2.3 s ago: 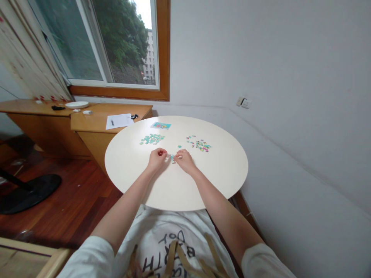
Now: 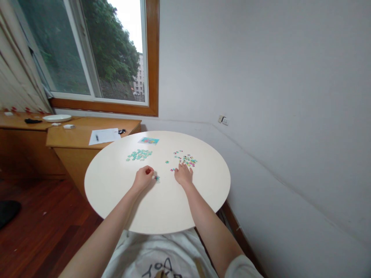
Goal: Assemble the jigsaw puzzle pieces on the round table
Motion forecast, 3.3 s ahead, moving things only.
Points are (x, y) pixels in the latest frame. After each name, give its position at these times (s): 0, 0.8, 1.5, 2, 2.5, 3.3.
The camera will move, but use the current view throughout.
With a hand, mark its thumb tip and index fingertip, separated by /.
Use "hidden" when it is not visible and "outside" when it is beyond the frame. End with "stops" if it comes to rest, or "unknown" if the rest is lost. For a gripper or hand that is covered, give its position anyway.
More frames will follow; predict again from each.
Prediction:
right hand: (177, 169)/(179, 164) (177, 161)/(177, 158) (181, 164)/(181, 164) (180, 164)/(180, 164) (185, 161)/(182, 158) (184, 162)/(181, 159)

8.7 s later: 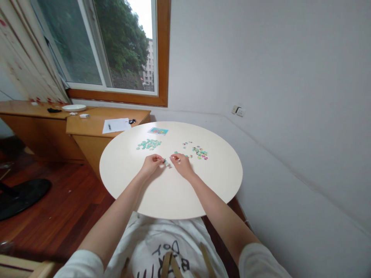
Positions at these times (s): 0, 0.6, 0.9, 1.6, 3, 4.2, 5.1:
right hand: (172, 157)/(171, 158) (168, 165)/(166, 165) (169, 164)/(166, 165) (170, 163)/(168, 165) (172, 162)/(171, 161) (171, 163)/(171, 161) (173, 157)/(176, 158)

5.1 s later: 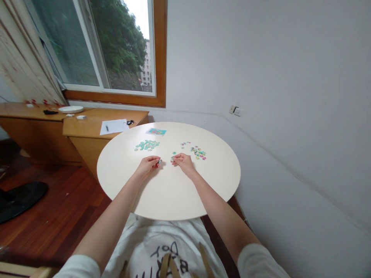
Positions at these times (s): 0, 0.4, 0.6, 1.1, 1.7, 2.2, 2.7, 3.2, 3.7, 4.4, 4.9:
teal and white puzzle piece: (160, 161) (160, 160) (160, 160) (159, 162) (164, 162) stops
left hand: (161, 161)/(160, 159) (159, 161)/(158, 159) (159, 160)/(158, 159) (161, 160)/(157, 160) (168, 165)/(165, 161) (169, 166)/(168, 162) (169, 164)/(167, 163) stops
right hand: (171, 158)/(174, 158) (171, 158)/(174, 158) (171, 158)/(174, 159) (170, 159)/(174, 160) (169, 159)/(172, 160) (168, 161)/(170, 162) (168, 162)/(169, 162) (167, 166)/(167, 162) stops

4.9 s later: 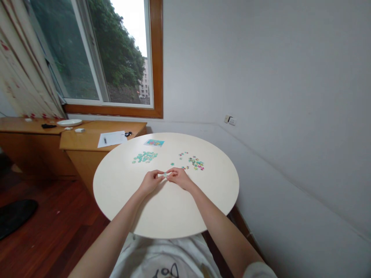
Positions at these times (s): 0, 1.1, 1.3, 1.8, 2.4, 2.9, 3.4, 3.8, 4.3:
multicolored puzzle piece: (167, 175) (167, 175) (167, 175) (166, 176) (167, 177) (167, 177) (167, 176) (177, 171) (181, 163)
right hand: (166, 178)/(166, 174) (165, 178)/(166, 174) (166, 178)/(166, 175) (166, 179)/(165, 176) (167, 180)/(165, 178) (167, 181)/(165, 178) (167, 179)/(165, 177) (176, 172)/(174, 172) (183, 164)/(179, 165)

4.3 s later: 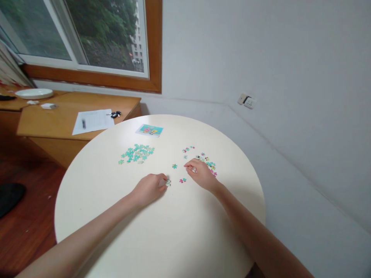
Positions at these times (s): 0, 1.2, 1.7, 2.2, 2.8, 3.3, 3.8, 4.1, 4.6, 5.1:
right hand: (188, 168)/(183, 169) (208, 163)/(204, 163) (209, 164)/(205, 163) (207, 163)/(204, 158) (206, 164)/(200, 164) (200, 167)/(197, 163) (201, 166)/(200, 165) stops

